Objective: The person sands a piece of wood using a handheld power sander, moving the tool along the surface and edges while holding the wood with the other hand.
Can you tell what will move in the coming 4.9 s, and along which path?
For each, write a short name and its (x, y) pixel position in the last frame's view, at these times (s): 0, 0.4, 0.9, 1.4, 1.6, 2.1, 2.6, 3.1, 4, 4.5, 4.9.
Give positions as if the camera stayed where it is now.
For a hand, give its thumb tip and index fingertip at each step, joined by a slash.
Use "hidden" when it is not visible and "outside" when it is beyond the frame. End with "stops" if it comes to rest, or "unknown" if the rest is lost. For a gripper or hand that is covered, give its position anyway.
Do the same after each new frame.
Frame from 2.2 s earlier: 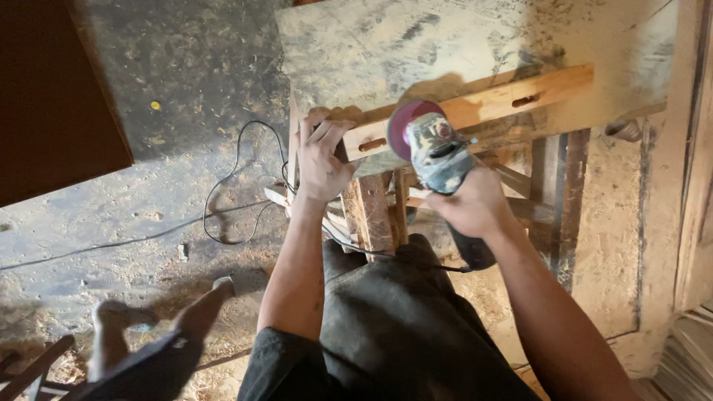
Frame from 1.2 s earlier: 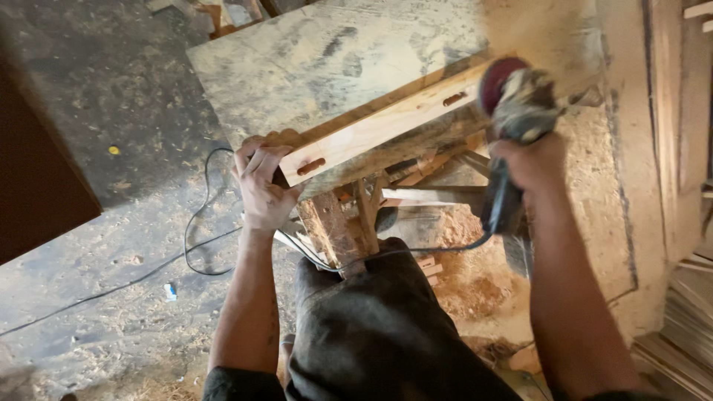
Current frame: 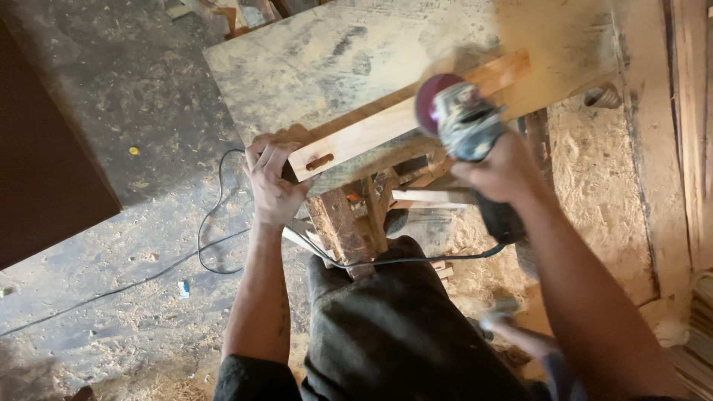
corded angle grinder with maroon sanding disc: (472, 139) (523, 109) (492, 110) (406, 163) (497, 135) (549, 108) (404, 154) (492, 106) (406, 133) (495, 113) (553, 65)
wooden plank with two slots: (409, 115) (403, 114) (404, 113) (408, 112) (406, 115) (405, 114) (386, 111) (382, 113) (379, 109) (397, 93) (403, 89)
left hand: (311, 178)/(298, 147) (311, 178)/(298, 146) (309, 179)/(298, 147) (302, 180)/(297, 148) (303, 181)/(298, 149) (310, 173)/(299, 142) (303, 180)/(276, 151) (310, 184)/(287, 148) (296, 160)/(271, 138) (309, 153)/(280, 126) (317, 143)/(291, 119)
right hand: (459, 171)/(464, 145) (498, 137)/(507, 118) (465, 136)/(477, 113) (407, 190)/(406, 168) (477, 164)/(482, 139) (520, 120)/(529, 105) (392, 184)/(394, 161) (472, 138)/(475, 115) (399, 167)/(402, 134) (475, 145)/(477, 121) (523, 86)/(535, 60)

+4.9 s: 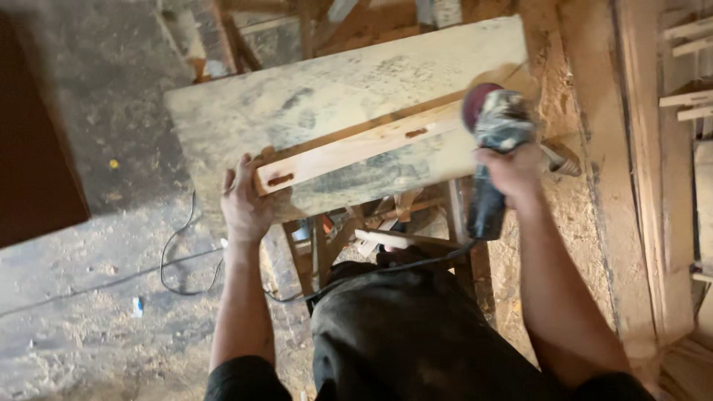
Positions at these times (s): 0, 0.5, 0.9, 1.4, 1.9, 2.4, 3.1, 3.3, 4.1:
corded angle grinder with maroon sanding disc: (500, 138) (401, 164) (345, 175) (377, 179) (466, 144) (385, 160) (517, 132) (543, 157) (541, 210)
left hand: (285, 184)/(262, 162) (279, 189)/(259, 162) (273, 186)/(261, 163) (268, 197)/(256, 166) (268, 193)/(257, 165) (266, 195)/(251, 164) (269, 191)/(253, 162) (296, 197)/(273, 176) (402, 204)/(405, 183)
right hand: (475, 153)/(486, 131) (380, 183)/(383, 167) (334, 201)/(332, 187) (367, 209)/(366, 185) (442, 165)/(450, 141) (369, 184)/(372, 152) (494, 141)/(528, 127) (525, 163)/(538, 148) (521, 224)/(526, 212)

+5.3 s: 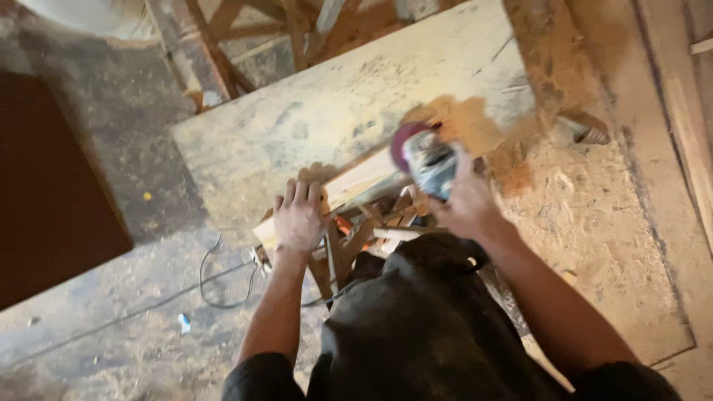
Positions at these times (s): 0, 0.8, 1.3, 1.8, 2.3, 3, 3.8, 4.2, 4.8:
corded angle grinder with maroon sanding disc: (436, 176) (446, 167) (457, 157) (446, 163) (472, 156) (469, 157) (529, 142) (519, 179) (438, 181)
wooden plank with two slots: (356, 182) (357, 179) (354, 181) (356, 179) (357, 175) (360, 174) (361, 174) (391, 153) (384, 156)
left hand: (332, 214)/(320, 192) (334, 208)/(318, 191) (334, 214)/(319, 193) (331, 216)/(319, 196) (334, 212)/(318, 194) (333, 210)/(316, 193) (336, 206)/(319, 190) (374, 181)/(357, 152) (339, 205)/(318, 174)
right hand: (434, 204)/(463, 143) (446, 197)/(477, 138) (448, 179)/(484, 123) (440, 186)/(470, 138) (458, 175)/(486, 131) (458, 179)/(491, 130) (508, 155)/(543, 120) (500, 194)/(549, 160) (434, 211)/(463, 158)

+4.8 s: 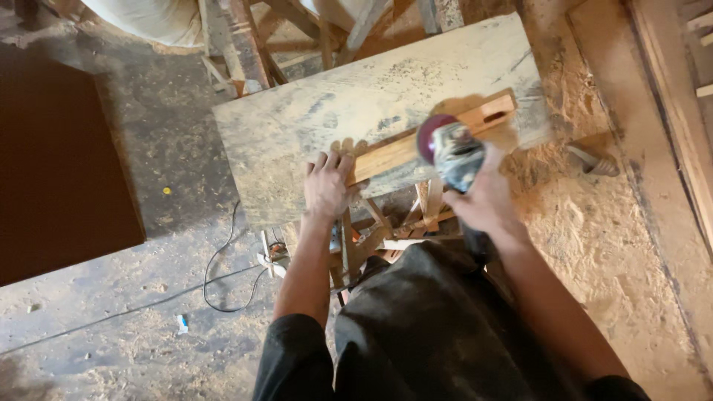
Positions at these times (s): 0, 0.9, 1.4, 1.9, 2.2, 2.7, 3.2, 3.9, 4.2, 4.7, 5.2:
corded angle grinder with maroon sanding disc: (460, 169) (476, 154) (514, 137) (466, 138) (423, 161) (513, 140) (463, 159) (502, 146) (520, 135) (456, 158) (511, 137)
left hand: (364, 189)/(348, 159) (357, 176)/(338, 163) (360, 172)/(338, 165) (363, 171)/(338, 165) (359, 170)/(338, 163) (366, 175)/(341, 161) (366, 172)/(338, 166) (365, 169)/(339, 161) (366, 170)/(344, 158) (364, 171)/(338, 164) (368, 176)/(345, 163)
right hand: (454, 196)/(484, 150) (467, 172)/(497, 126) (502, 153)/(539, 110) (456, 162)/(492, 116) (416, 179)/(450, 131) (503, 158)/(539, 118) (454, 180)/(485, 144) (489, 166)/(526, 127) (504, 146)/(546, 114) (454, 174)/(484, 137) (496, 149)/(542, 113)

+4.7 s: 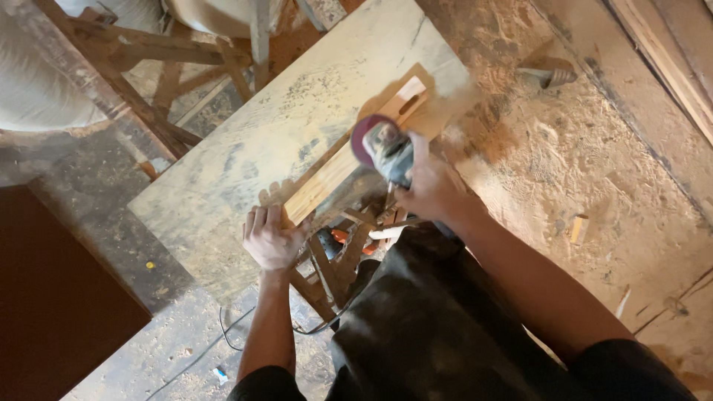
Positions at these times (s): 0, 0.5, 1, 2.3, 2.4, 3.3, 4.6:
corded angle grinder with maroon sanding disc: (397, 164) (446, 119) (363, 188) (498, 143) (504, 148) (452, 172) (474, 135)
wooden plank with two slots: (340, 165) (349, 165) (346, 162) (319, 132) (321, 147) (350, 173) (353, 171)
left hand: (309, 208)/(282, 210) (315, 212)/(286, 208) (310, 212)/(283, 210) (386, 214)/(348, 209) (393, 206)/(373, 201) (322, 211)/(285, 189) (301, 225)/(282, 212)
right hand: (399, 182)/(418, 131) (436, 137)/(469, 85) (376, 213)/(384, 151) (479, 157)/(519, 119) (487, 164)/(518, 127) (443, 192)/(462, 127) (462, 151)/(491, 94)

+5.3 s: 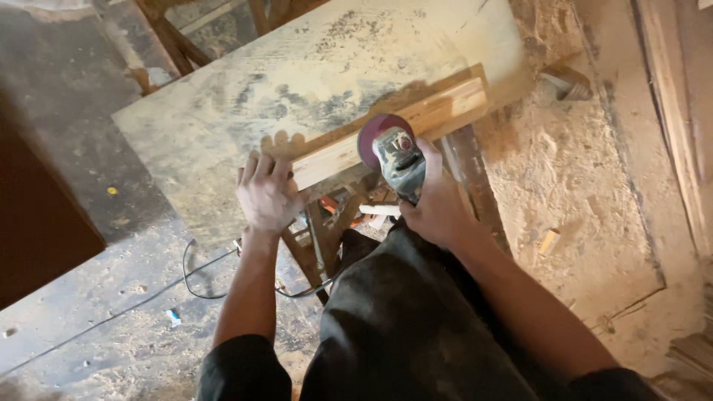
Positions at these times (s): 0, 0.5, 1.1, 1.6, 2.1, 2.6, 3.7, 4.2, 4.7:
corded angle grinder with maroon sanding disc: (404, 175) (503, 137) (402, 171) (494, 133) (393, 163) (481, 123) (539, 151) (451, 165) (413, 169)
wooden plank with two slots: (365, 144) (366, 144) (360, 142) (364, 141) (360, 146) (362, 141) (391, 155) (382, 137) (375, 138)
left hand: (309, 181)/(288, 156) (300, 185)/(286, 168) (296, 170)/(281, 170) (301, 171)/(280, 167) (307, 179)/(281, 173) (305, 181)/(280, 172) (316, 197)/(299, 173) (324, 184)/(296, 142) (314, 185)/(300, 164)
right hand: (403, 198)/(423, 135) (481, 151)/(533, 96) (400, 197)/(423, 133) (476, 151)/(525, 96) (395, 193)/(423, 126) (468, 142)/(514, 83) (511, 157)/(581, 114) (439, 192)/(482, 127) (412, 199)/(438, 131)

